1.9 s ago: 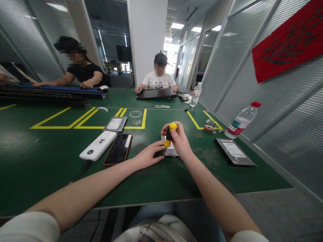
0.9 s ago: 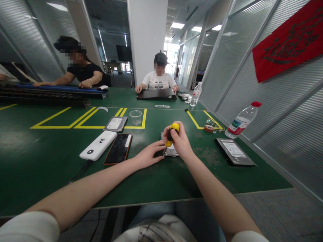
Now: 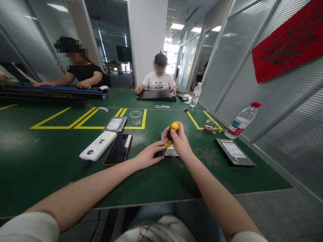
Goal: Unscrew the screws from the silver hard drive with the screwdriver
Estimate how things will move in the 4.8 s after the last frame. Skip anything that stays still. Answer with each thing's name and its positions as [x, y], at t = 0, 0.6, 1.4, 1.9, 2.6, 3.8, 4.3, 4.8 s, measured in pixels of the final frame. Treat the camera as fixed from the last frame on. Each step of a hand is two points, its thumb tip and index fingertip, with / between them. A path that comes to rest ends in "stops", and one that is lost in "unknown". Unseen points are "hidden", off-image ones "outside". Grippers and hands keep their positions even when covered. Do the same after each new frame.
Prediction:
yellow and black screwdriver: [170, 136] [170, 136] [178, 136] [183, 134] [194, 130] [200, 133] stops
left hand: [164, 158]/[170, 152] [164, 158]/[170, 153] [163, 158]/[169, 148] [153, 135]/[154, 130] unknown
right hand: [172, 129]/[171, 128] [177, 125]/[167, 127] [187, 122]/[180, 124] [194, 119]/[185, 122] [208, 114]/[197, 119] [206, 119]/[201, 122] [206, 119]/[201, 122] [213, 116]/[204, 121]

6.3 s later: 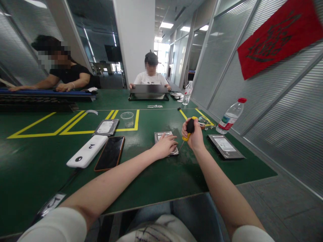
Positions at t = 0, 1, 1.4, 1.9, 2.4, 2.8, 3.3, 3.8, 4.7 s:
right hand: [196, 116]/[188, 122] [190, 122]/[184, 123] [189, 122]/[183, 123] [193, 121]/[184, 123] [191, 121]/[184, 124] [193, 120]/[183, 123] [192, 119]/[184, 123] [187, 122]/[184, 123] [192, 120]/[185, 121]

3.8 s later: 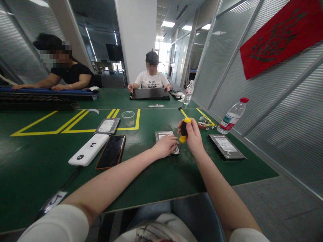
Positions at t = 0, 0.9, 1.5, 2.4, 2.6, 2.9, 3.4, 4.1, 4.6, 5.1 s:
yellow and black screwdriver: [184, 132] [187, 131] [188, 132] [191, 132] [190, 132] stops
left hand: [177, 146]/[179, 147] [177, 146]/[179, 146] [177, 146]/[179, 146] [177, 145]/[179, 146] [177, 145]/[179, 146] [177, 145]/[179, 146] [176, 147]/[179, 148] [178, 153]/[179, 153] stops
right hand: [189, 121]/[185, 123] [194, 120]/[186, 120] [184, 123]/[189, 122] [195, 120]/[192, 120] [193, 120]/[190, 121] [192, 121]/[189, 121] [193, 121]/[189, 123] [196, 121]/[193, 122] stops

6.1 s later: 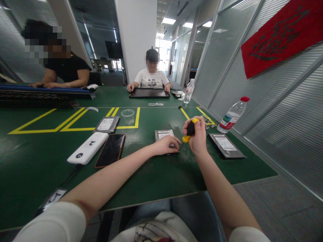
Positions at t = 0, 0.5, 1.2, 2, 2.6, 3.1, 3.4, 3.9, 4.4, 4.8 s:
left hand: [178, 152]/[178, 152] [178, 149]/[178, 150] [172, 140]/[175, 136] stops
right hand: [197, 120]/[193, 122] [196, 119]/[186, 123] [186, 123]/[187, 122] [192, 120]/[184, 124] [186, 123]/[188, 122] [189, 121]/[190, 121] [188, 122]/[188, 121] [193, 121]/[185, 121] [190, 120]/[186, 119] [186, 123]/[188, 121]

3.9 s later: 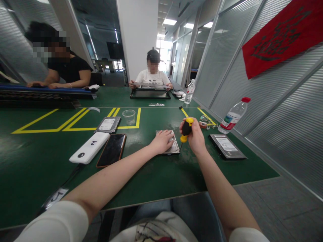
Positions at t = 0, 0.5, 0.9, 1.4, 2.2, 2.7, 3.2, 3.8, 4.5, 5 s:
yellow and black screwdriver: [186, 132] [186, 131] [189, 133] [185, 132] [187, 131] [197, 131] [194, 132] [187, 133] [186, 131] [188, 131]
left hand: [173, 141]/[175, 136] [173, 141]/[175, 136] [173, 141]/[175, 136] [173, 141]/[175, 136] [173, 142]/[175, 136] [181, 150]/[182, 145] [178, 151]/[182, 149] [178, 154]/[180, 151] stops
right hand: [193, 121]/[186, 121] [191, 121]/[186, 119] [186, 123]/[189, 121] [185, 124]/[189, 122] [195, 120]/[188, 121] [212, 118]/[201, 120] [209, 119]/[197, 122] [191, 125]/[189, 124] [194, 121]/[187, 117] [196, 121]/[189, 116]

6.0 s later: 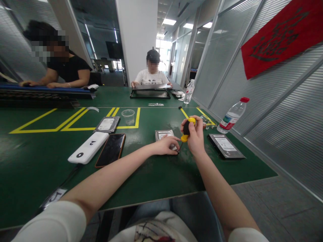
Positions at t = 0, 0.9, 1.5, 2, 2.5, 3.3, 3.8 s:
left hand: [177, 154]/[178, 152] [167, 134]/[166, 129] stops

